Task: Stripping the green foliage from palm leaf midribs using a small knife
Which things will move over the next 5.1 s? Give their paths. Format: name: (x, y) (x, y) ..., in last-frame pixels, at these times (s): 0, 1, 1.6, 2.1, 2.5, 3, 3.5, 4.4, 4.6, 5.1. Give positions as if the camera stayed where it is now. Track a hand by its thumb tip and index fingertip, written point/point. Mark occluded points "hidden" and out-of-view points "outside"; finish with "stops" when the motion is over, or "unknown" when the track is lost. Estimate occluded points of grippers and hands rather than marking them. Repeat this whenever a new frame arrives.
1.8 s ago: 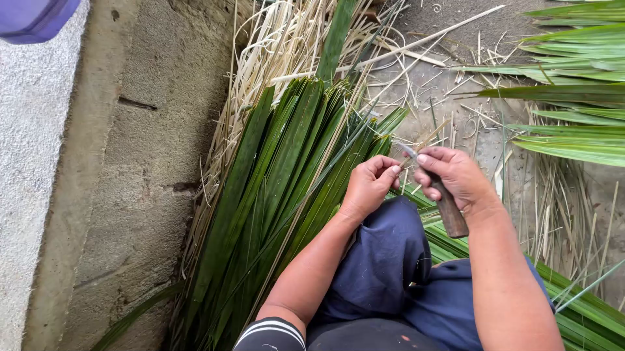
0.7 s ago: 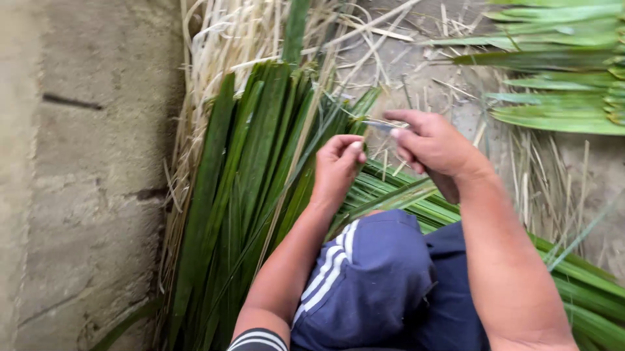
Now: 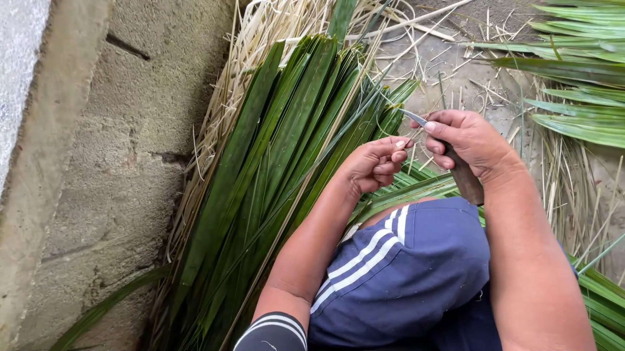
small knife with wooden handle: (449, 153) (434, 165) (441, 153) (441, 165) (438, 166) (477, 139) (427, 170) (476, 158) (435, 165) (493, 133)
thin palm leaf midrib: (412, 138) (404, 146) (405, 144) (402, 146) (406, 148) (408, 157) (403, 143) (404, 143) (401, 148) (408, 149)
left hand: (402, 143)/(408, 142) (393, 148)/(399, 145) (392, 157)/(396, 152) (392, 149)/(395, 144) (394, 156)/(397, 151) (392, 169)/(399, 166) (390, 158)/(397, 156) (388, 160)/(397, 157) (389, 159)/(396, 158) (388, 169)/(396, 169)
right hand: (430, 124)/(429, 122) (418, 142)/(408, 130) (423, 125)/(425, 123) (425, 142)/(418, 127) (416, 141)/(411, 135) (472, 98)/(464, 96) (409, 153)/(403, 156) (462, 120)/(451, 113) (417, 145)/(409, 146) (492, 91)/(480, 90)

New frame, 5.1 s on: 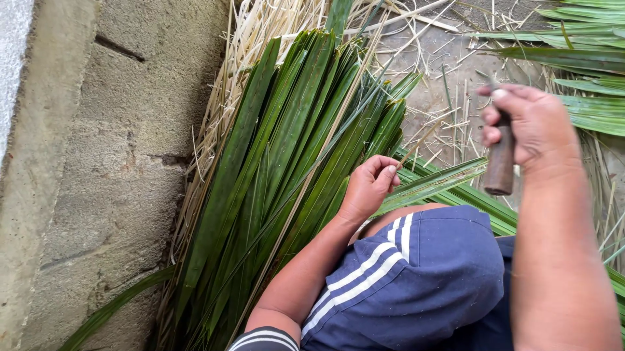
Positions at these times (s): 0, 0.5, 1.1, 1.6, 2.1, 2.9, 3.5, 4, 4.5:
small knife with wooden handle: (501, 132) (485, 169) (531, 238) (502, 209) (478, 185) (469, 197) (468, 201) (474, 185) (467, 173)
thin palm leaf midrib: (412, 148) (454, 158) (433, 145) (445, 147) (437, 151) (436, 176) (427, 183) (435, 160) (442, 154)
left hand: (392, 169)/(400, 169) (441, 161)/(450, 154) (419, 159)/(430, 151) (439, 152)/(452, 142) (427, 167)/(436, 155) (420, 186)/(430, 178) (419, 200)/(427, 194) (426, 164)/(432, 161) (436, 163)/(436, 163)
right hand: (500, 88)/(488, 87) (472, 164)/(467, 136) (532, 210)/(521, 196) (517, 250)/(504, 221) (458, 176)/(443, 152) (454, 196)/(437, 172) (457, 195)/(441, 175) (462, 181)/(449, 145) (457, 175)/(444, 147)

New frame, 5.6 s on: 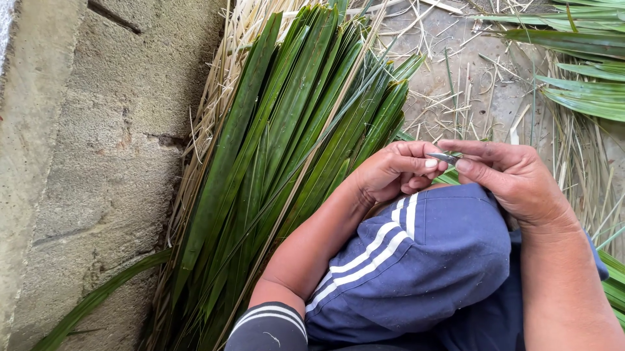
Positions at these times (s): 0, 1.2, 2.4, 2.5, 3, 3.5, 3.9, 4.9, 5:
small knife with wooden handle: (469, 169) (471, 155) (467, 151) (467, 152) (466, 152) (508, 164) (497, 157) (491, 120) (485, 113)
thin palm leaf midrib: (446, 156) (447, 142) (444, 137) (444, 138) (444, 140) (437, 156) (401, 135) (434, 131) (434, 128)
left hand: (433, 165)/(440, 163) (439, 147)/(441, 149) (435, 147)/(441, 138) (435, 146)/(440, 138) (436, 148)/(440, 139) (424, 161)/(433, 157) (399, 154)/(401, 139) (403, 155)/(424, 136) (401, 153)/(424, 136)
right hand: (462, 169)/(449, 147) (461, 156)/(447, 128) (461, 150)/(447, 126) (460, 150)/(445, 126) (461, 150)/(446, 129) (502, 121)/(489, 106) (473, 167)/(500, 117) (478, 95)/(475, 88) (470, 95)/(469, 91)

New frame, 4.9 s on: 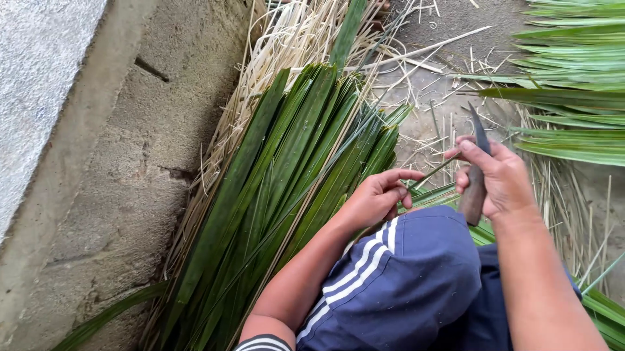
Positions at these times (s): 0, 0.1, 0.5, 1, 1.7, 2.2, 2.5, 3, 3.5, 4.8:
small knife with wooden handle: (478, 166) (474, 160) (477, 169) (468, 170) (444, 165) (440, 168) (439, 172) (434, 175) (430, 174) (536, 213)
thin palm leaf midrib: (431, 173) (430, 171) (429, 157) (434, 157) (436, 159) (437, 165) (435, 172) (435, 174) (434, 175) (419, 153)
left hand: (404, 192)/(423, 177) (402, 190)/(422, 177) (418, 170)/(428, 157) (417, 173)/(431, 162) (425, 173)/(428, 169) (421, 178)/(425, 172) (421, 182)/(426, 178) (419, 184)/(424, 183) (418, 185)/(421, 183) (414, 166)/(416, 152)
right hand: (467, 145)/(465, 139) (460, 144)/(459, 142) (501, 139)/(464, 142) (470, 161)/(462, 162) (436, 169)/(446, 176) (435, 178)/(433, 174) (433, 183)/(439, 184) (428, 183)/(440, 193) (427, 184)/(440, 194) (522, 223)/(522, 198)

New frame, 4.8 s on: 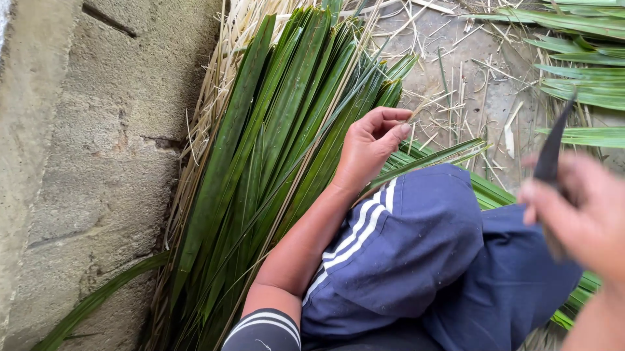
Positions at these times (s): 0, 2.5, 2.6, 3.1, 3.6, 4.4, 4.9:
small knife with wooden handle: (548, 177) (425, 315) stops
thin palm leaf midrib: (413, 116) (402, 188) (397, 191) (403, 135) (422, 125) (428, 124) (425, 114)
right hand: (529, 189)/(529, 160) (471, 113)/(454, 121) (458, 112)/(441, 121) (417, 135)/(398, 123) (439, 106)/(431, 102) (447, 110)/(448, 106) (442, 111)/(442, 101)

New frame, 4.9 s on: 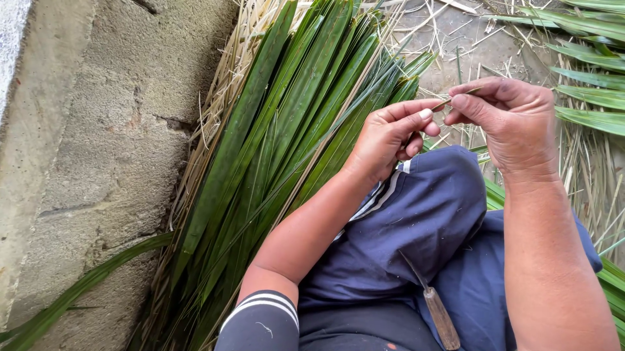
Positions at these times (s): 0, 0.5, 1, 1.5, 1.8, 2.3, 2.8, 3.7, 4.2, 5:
small knife with wooden handle: (431, 294) (431, 294) (439, 283) (475, 160) (469, 150) (470, 146) (460, 142) (455, 140) (452, 138) (469, 220)
thin palm leaf midrib: (440, 105) (448, 110) (458, 139) (461, 152) (460, 145) (458, 146) (454, 140) (451, 140) (445, 130) (426, 116)
left hand: (425, 116)/(436, 104) (429, 126)/(438, 119) (445, 150)/(449, 145) (449, 159)/(450, 158) (449, 152)/(449, 151) (449, 152)/(452, 145) (447, 149)/(447, 142) (440, 147)/(443, 143) (437, 141)/(442, 140) (415, 127)/(418, 119)
right hand: (458, 102)/(459, 92) (490, 152)/(489, 145) (434, 292)/(434, 280) (485, 173)/(494, 178) (481, 165)/(492, 168) (475, 163)/(488, 166) (466, 154)/(483, 164) (464, 152)/(480, 159) (462, 153)/(477, 159) (463, 233)/(472, 210)

